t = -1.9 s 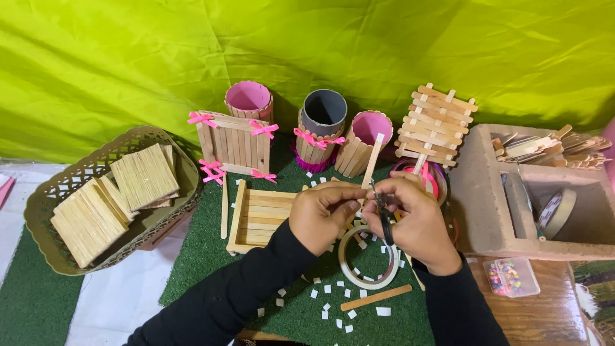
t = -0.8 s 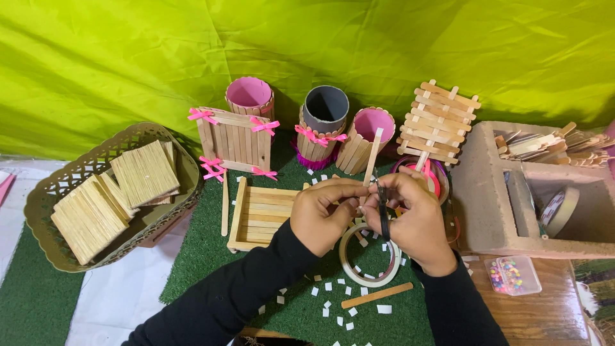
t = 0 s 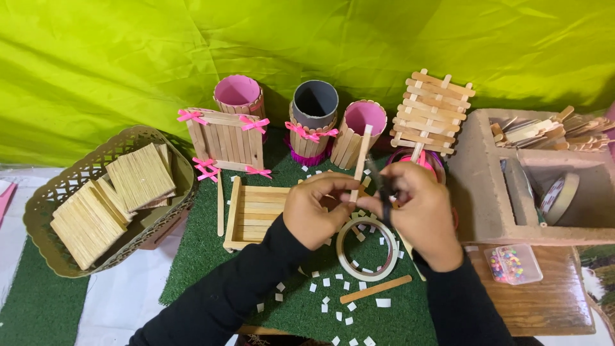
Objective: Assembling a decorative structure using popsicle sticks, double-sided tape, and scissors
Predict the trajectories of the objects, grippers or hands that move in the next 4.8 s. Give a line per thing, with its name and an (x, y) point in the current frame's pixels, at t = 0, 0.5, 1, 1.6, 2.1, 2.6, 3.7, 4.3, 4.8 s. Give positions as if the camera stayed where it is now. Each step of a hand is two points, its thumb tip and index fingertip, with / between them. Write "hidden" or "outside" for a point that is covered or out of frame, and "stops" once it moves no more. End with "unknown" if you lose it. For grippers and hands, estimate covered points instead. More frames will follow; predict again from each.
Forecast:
black-handled scissors: (381, 188) (390, 218) (400, 208) (437, 238) (448, 251) (434, 254) (445, 253) (410, 269) (404, 268)
white double-sided tape roll: (367, 249) (367, 249) (364, 223) (382, 233) (383, 239) (383, 244) (369, 235) (354, 254) (343, 253)
popsicle stick with taped ends: (360, 163) (356, 201) (361, 202) (361, 202) (361, 202) (361, 202) (361, 202) hidden hidden
left hand: (353, 203)/(357, 184) (336, 216)/(335, 215) (382, 263)/(385, 254) (375, 259)/(396, 222) (374, 259)/(394, 231) (377, 263)/(398, 234) (362, 259)/(373, 215) (373, 255)/(375, 254) (374, 245)/(384, 247)
right hand: (358, 199)/(380, 175) (383, 236)/(390, 208) (391, 228)/(413, 201) (419, 270)/(433, 223) (437, 291)/(444, 236) (430, 294)/(430, 248) (432, 276)/(446, 246) (404, 298)/(412, 266) (386, 300)/(398, 260)

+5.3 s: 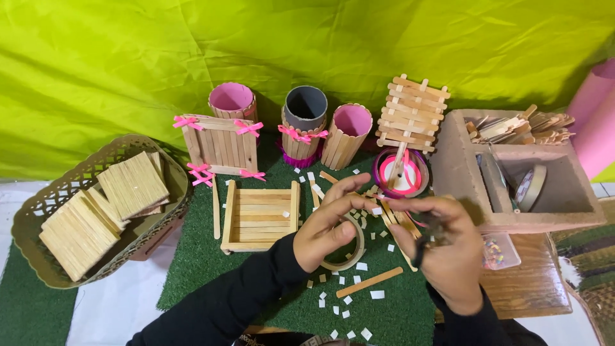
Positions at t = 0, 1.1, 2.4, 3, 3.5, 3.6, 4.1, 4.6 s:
black-handled scissors: (427, 231) (406, 241) (410, 191) (410, 185) (408, 192) (406, 195) (401, 203) (408, 188)
left hand: (353, 227)/(376, 212) (322, 194)/(329, 151) (354, 229)/(361, 207) (351, 217)/(364, 204) (351, 219)/(366, 205) (351, 220)/(365, 205) (352, 215)/(363, 202) (350, 212)/(354, 203)
right hand: (389, 233)/(410, 201) (397, 260)/(434, 211) (373, 210)/(407, 154) (370, 198)/(410, 148) (368, 197)/(406, 154) (367, 198)/(407, 156) (363, 195)/(415, 162) (370, 189)/(405, 152)

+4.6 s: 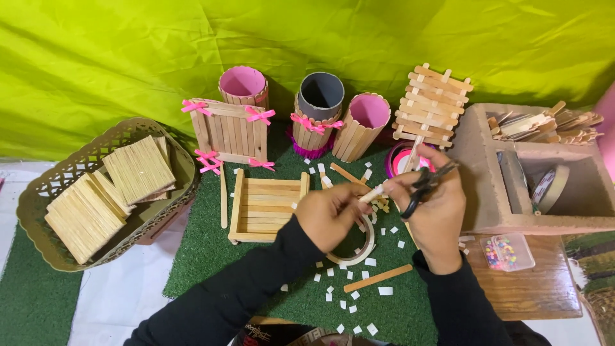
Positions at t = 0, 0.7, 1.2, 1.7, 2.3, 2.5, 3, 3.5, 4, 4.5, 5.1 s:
black-handled scissors: (424, 185) (424, 227) (424, 248) (417, 244) (411, 250) (408, 249) (410, 252) (413, 250) (416, 258) (398, 262) (436, 233)
white double-sided tape roll: (347, 238) (347, 238) (364, 216) (375, 217) (375, 216) (374, 215) (374, 215) (369, 217) (366, 234) stops
popsicle stick with taped ends: (364, 199) (356, 186) (352, 181) (352, 179) (354, 180) (352, 180) (353, 181) (357, 182) (372, 187) (383, 204) (360, 174)
left hand: (361, 207)/(366, 197) (362, 232)/(371, 172) (364, 232)/(361, 164) (373, 244)/(364, 159) (371, 242)/(366, 162) (371, 242)/(365, 163) (371, 242)/(367, 164) (370, 243)/(369, 167) (368, 232)/(380, 183) (361, 242)/(390, 205) (365, 221)/(365, 172)
right hand: (384, 184)/(423, 148) (396, 227)/(410, 202) (406, 269)/(415, 219) (404, 261)/(413, 214) (402, 275)/(407, 236) (403, 273)/(408, 237) (400, 273)/(407, 245) (407, 255)/(417, 245) (411, 265)/(421, 251) (395, 288)/(404, 257) (398, 239)/(415, 209)

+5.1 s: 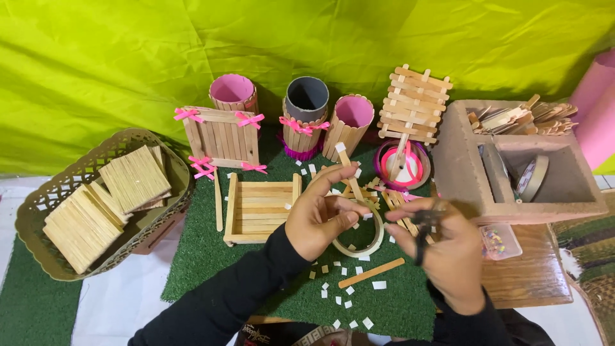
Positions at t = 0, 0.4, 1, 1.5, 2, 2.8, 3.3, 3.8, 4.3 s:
black-handled scissors: (425, 227) (394, 209) (403, 185) (404, 177) (392, 178) (390, 179) (389, 180) (388, 181) (383, 180)
popsicle stick with taped ends: (350, 173) (349, 175) (341, 171) (317, 156) (322, 166) (314, 182) (316, 186) (319, 194) (320, 197)
left hand: (356, 218)/(354, 170) (349, 220)/(356, 171) (355, 208)/(351, 161) (327, 186)/(314, 149) (336, 182)/(320, 156) (338, 190)/(301, 161) (341, 192)/(305, 163) (340, 195)/(308, 167) (338, 195)/(308, 171)
right hand: (389, 234)/(404, 204) (369, 216)/(380, 189) (373, 200)/(386, 176) (367, 193)/(383, 169) (352, 191)/(373, 174) (351, 191)/(372, 174) (349, 192)/(371, 175) (350, 190)/(371, 173) (342, 191)/(367, 171)

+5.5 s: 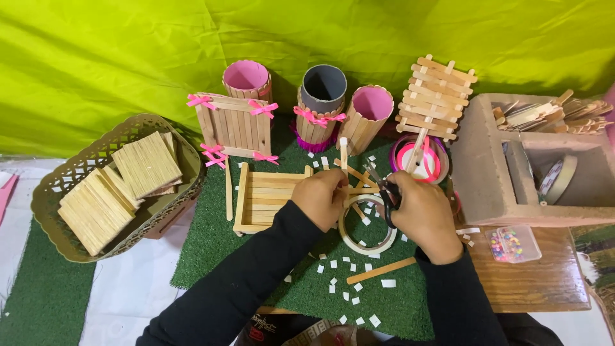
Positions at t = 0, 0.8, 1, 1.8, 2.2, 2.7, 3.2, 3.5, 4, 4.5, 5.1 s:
black-handled scissors: (386, 192) (471, 208) (452, 236) (420, 244) (420, 243) (433, 257) (412, 266) (408, 258) (430, 230) (449, 229) (440, 222)
white double-sided tape roll: (367, 224) (388, 216) (389, 218) (386, 217) (386, 218) (362, 221) (366, 227) (362, 232) stops
left hand: (341, 194)/(344, 185) (391, 251)/(400, 206) (385, 255)/(403, 218) (385, 253)/(391, 224) (383, 253)/(392, 224) (379, 248)/(382, 225) (376, 251)/(376, 249) (379, 236)/(379, 236) (370, 237)/(390, 224) (360, 202)/(353, 159) (367, 220)/(371, 196)
right hand: (386, 207)/(389, 185) (426, 204)/(458, 187) (418, 243)/(442, 231) (414, 268)/(425, 231) (420, 265)/(429, 236) (428, 271)/(441, 249) (420, 281)/(420, 256) (403, 285)/(415, 260) (398, 235)/(415, 210) (431, 233)/(456, 211) (417, 239)/(456, 206)

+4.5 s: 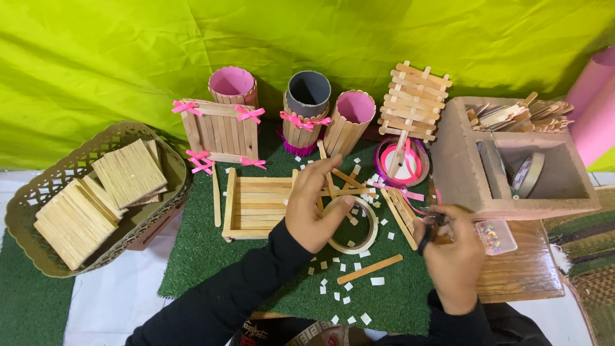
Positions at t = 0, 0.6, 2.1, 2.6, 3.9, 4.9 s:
black-handled scissors: (432, 223) (423, 216) (410, 189) (414, 192) (414, 200) (400, 199)
white double-sided tape roll: (350, 225) (350, 225) (350, 225) (350, 225) (349, 225) (359, 203)
plain wooden popsicle stick: (398, 213) (397, 205) (361, 235) (360, 235) (359, 240) (392, 214)
left hand: (348, 200)/(339, 158) (356, 217)/(358, 194) (370, 222)/(366, 208) (367, 222)/(366, 206) (374, 226)/(372, 221) (364, 221)/(372, 195)
right hand: (416, 227)/(438, 205) (403, 234)/(437, 201) (372, 202)/(402, 178) (374, 203)/(406, 181) (371, 210)/(404, 177) (382, 213)/(403, 170)

